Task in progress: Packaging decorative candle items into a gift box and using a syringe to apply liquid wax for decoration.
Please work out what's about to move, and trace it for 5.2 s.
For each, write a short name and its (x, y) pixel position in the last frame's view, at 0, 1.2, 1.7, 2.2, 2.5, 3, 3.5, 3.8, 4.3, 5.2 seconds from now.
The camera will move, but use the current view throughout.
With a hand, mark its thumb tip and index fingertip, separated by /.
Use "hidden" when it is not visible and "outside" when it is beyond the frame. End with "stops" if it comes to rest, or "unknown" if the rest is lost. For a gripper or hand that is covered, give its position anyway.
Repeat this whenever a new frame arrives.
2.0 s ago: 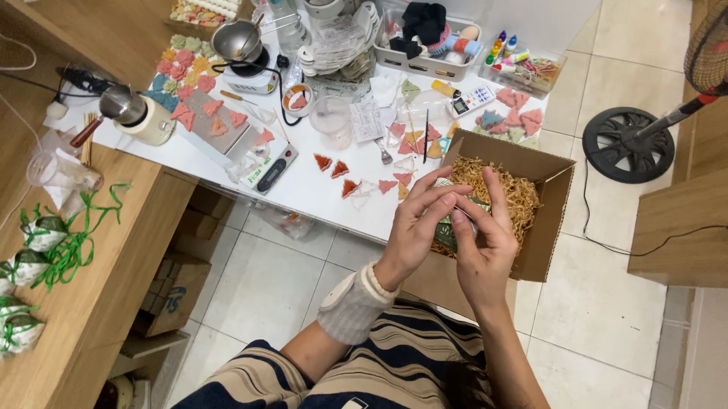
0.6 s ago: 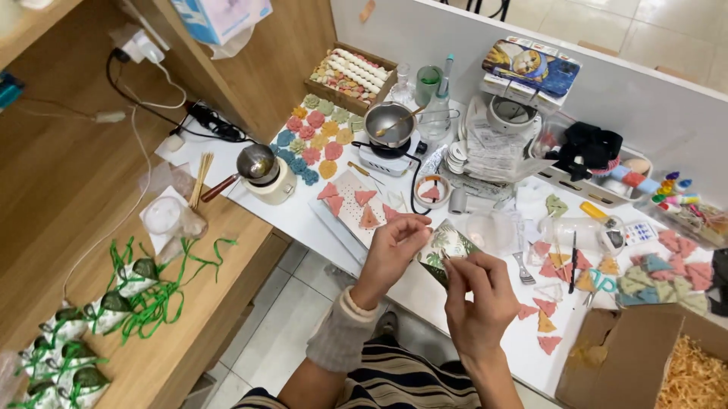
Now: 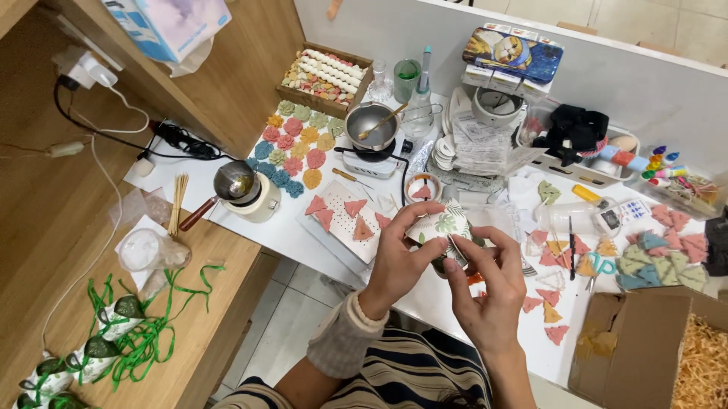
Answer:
green and white leaf-print gift box: (441, 235) (430, 221) (425, 225) (419, 228) (417, 227) (413, 223) (412, 223) (408, 225) (411, 235) (419, 231)
left hand: (444, 238)/(443, 209) (438, 231)/(417, 188) (420, 236)/(414, 198) (428, 239)/(409, 199) (426, 243)/(405, 197) (422, 245)/(400, 193) (423, 242)/(400, 201) (426, 258)/(398, 205) (425, 274)/(402, 209) (437, 265)/(412, 206)
right hand: (450, 260)/(457, 237) (456, 232)/(455, 223) (442, 231)/(447, 227) (435, 241)/(441, 231) (442, 230)/(448, 234) (440, 237)/(437, 221) (432, 235)/(434, 218) (430, 240)/(435, 207) (433, 250)/(434, 227) (446, 248)/(448, 228)

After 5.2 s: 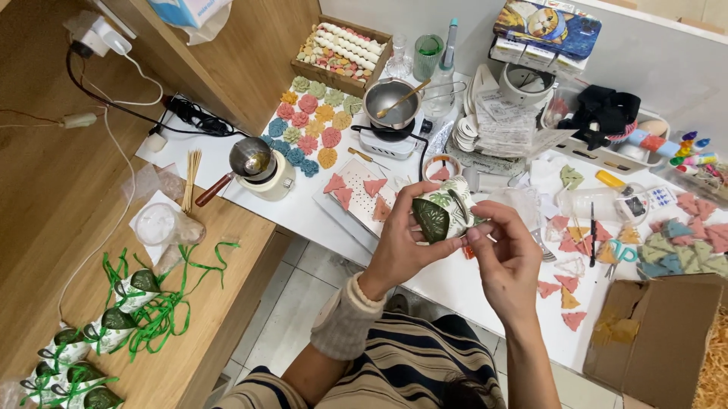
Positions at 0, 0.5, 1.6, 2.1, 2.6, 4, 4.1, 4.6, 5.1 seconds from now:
green and white leaf-print gift box: (444, 212) (411, 238) (272, 360) (328, 323) (302, 288) (367, 235) (330, 243) (313, 289) (344, 293)
single green ribbon: hidden hidden hidden hidden hidden (188, 184) (251, 198) (323, 213) (370, 240)
left hand: (460, 248)/(438, 187) (417, 264)/(403, 213) outside outside (248, 315)/(258, 322) (179, 176)/(177, 172) (243, 193)/(243, 189) (333, 180)/(342, 165) (357, 206)/(357, 183)
right hand: (470, 232)/(474, 212) (437, 238)/(427, 211) (264, 375)/(254, 335) (326, 328)/(313, 290) (299, 274)/(297, 254) (377, 238)/(395, 218) (335, 248)/(361, 212) (324, 276)/(313, 256) (367, 283)/(352, 263)

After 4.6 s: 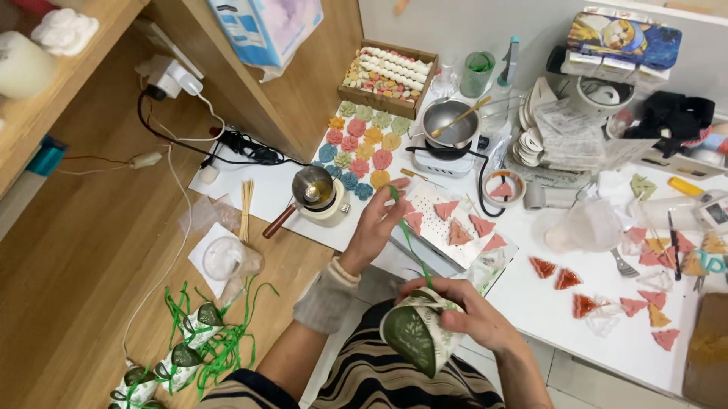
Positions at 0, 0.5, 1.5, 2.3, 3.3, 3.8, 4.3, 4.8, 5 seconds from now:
green and white leaf-print gift box: (421, 329) (458, 340) (463, 357) outside outside (479, 344) (300, 282) (300, 255) (308, 259)
single green ribbon: (412, 244) (473, 272) (488, 325) outside (581, 350) (523, 313) (360, 262) (344, 233) (351, 237)
pink triangular wax piece: (414, 222) (409, 221) hidden hidden hidden (548, 304) stops
left hand: (412, 208)/(418, 191) (427, 230)/(423, 206) (434, 270)/(445, 259) (592, 327)/(601, 317) (602, 345)/(604, 309) outside/(466, 314) (309, 293)/(277, 280) (303, 268)/(262, 245) (273, 238)/(239, 222)
right hand: (444, 317)/(404, 291) (491, 322)/(445, 295) (500, 371)/(478, 332) outside outside (506, 339)/(493, 316) (350, 281)/(360, 259) (360, 234)/(364, 233) (352, 217)/(360, 208)

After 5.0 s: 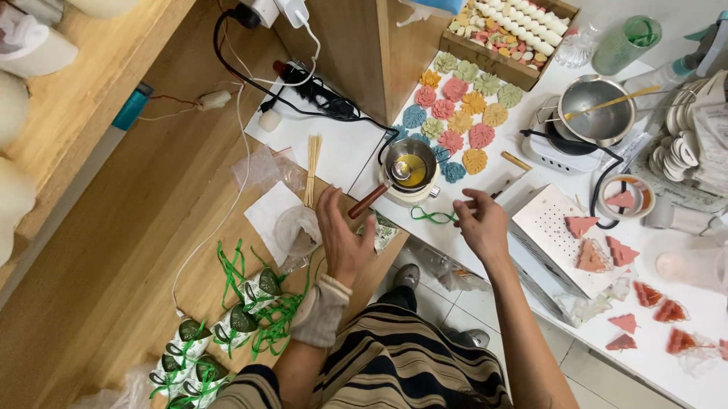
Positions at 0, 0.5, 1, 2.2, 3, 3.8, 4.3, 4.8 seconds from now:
small steel pot with wooden handle: (408, 166) (422, 165) (562, 203) (617, 236) (619, 234) (628, 236) (622, 225) (616, 202)
metal spoon with wire handle: (403, 170) (413, 172) (552, 204) (623, 253) (625, 251) (635, 254) (630, 215) (641, 196)
left hand: (368, 215)/(332, 189) (390, 193)/(385, 197) (518, 211)/(510, 206) (578, 251)/(575, 242) (584, 258)/(584, 247) (589, 264)/(593, 251) (593, 248)/(589, 238) (589, 228)/(573, 223)
right hand: (460, 204)/(466, 194) (460, 157)/(457, 159) (622, 244)/(606, 252) (670, 310)/(653, 310) (678, 305)/(658, 307) (691, 306)/(671, 308) outside/(705, 288) outside

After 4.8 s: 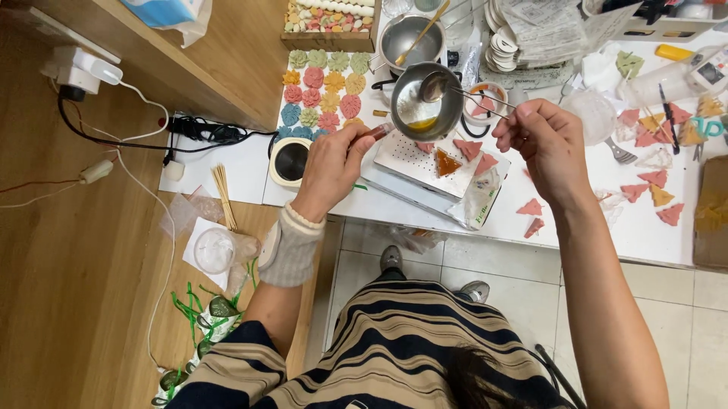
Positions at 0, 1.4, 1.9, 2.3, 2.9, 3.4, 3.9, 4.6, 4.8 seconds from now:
small steel pot with wooden handle: (427, 102) (550, 192) (440, 175) (231, 177) (224, 168) (239, 266) outside outside (136, 393)
metal spoon with wire handle: (437, 87) (534, 197) (433, 173) (228, 181) (224, 168) (238, 266) outside outside (133, 391)
white paper tissue: (207, 250) (207, 250) (207, 250) (207, 250) (207, 250) (207, 250) (207, 250) (201, 313) (234, 321)
left hand: (373, 136)/(369, 137) (493, 210)/(489, 210) (398, 219)/(398, 219) (234, 221)/(239, 223) (223, 215)/(230, 217) (252, 317)/(261, 313) outside outside outside
right hand: (525, 108)/(514, 120) (602, 231)/(584, 238) (528, 178)/(514, 188) (403, 184)/(403, 192) (385, 194)/(387, 201) (371, 239)/(376, 242) (275, 325)/(262, 321) (204, 335)/(207, 328) (207, 331)/(205, 323)

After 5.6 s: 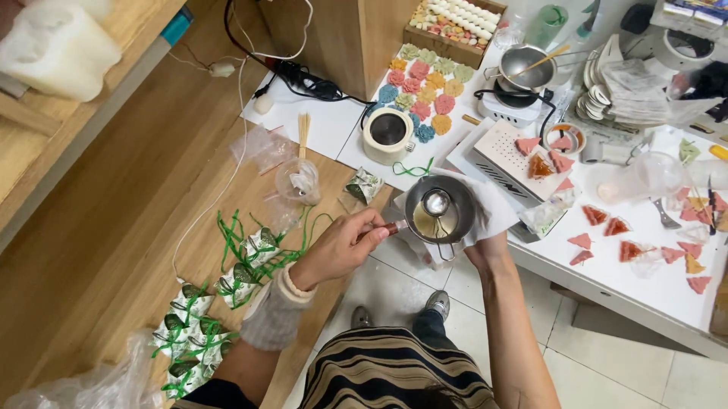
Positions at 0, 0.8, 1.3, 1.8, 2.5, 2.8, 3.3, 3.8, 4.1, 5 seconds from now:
small steel pot with wooden handle: (440, 209) (467, 205) (457, 188) (467, 165) (489, 160) (453, 167) (345, 155) (347, 109) (332, 108) (336, 108)
metal spoon with wire handle: (437, 204) (463, 202) (448, 184) (457, 166) (477, 159) (445, 170) (340, 159) (339, 111) (327, 111) (329, 111)
white paper tissue: (487, 211) (430, 225) (457, 225) (443, 220) (458, 217) (468, 204) (399, 130) (384, 110) (389, 130) (394, 123)
left hand: (386, 231)/(378, 237) (413, 226)/(409, 226) (411, 212)/(407, 211) (425, 202)/(419, 200) (440, 194)/(433, 194) (412, 202)/(409, 206) (321, 198)/(321, 201) (317, 138)/(316, 143) (309, 137)/(308, 143) (310, 138)/(310, 144)
right hand: (483, 190)/(455, 183) (483, 179)/(461, 175) (485, 177)/(465, 171) (488, 172)/(468, 164) (502, 170)/(479, 162) (498, 160)/(482, 154) (414, 107)/(411, 102) (382, 117)/(384, 111) (395, 120)/(394, 121) (400, 127)/(395, 126)

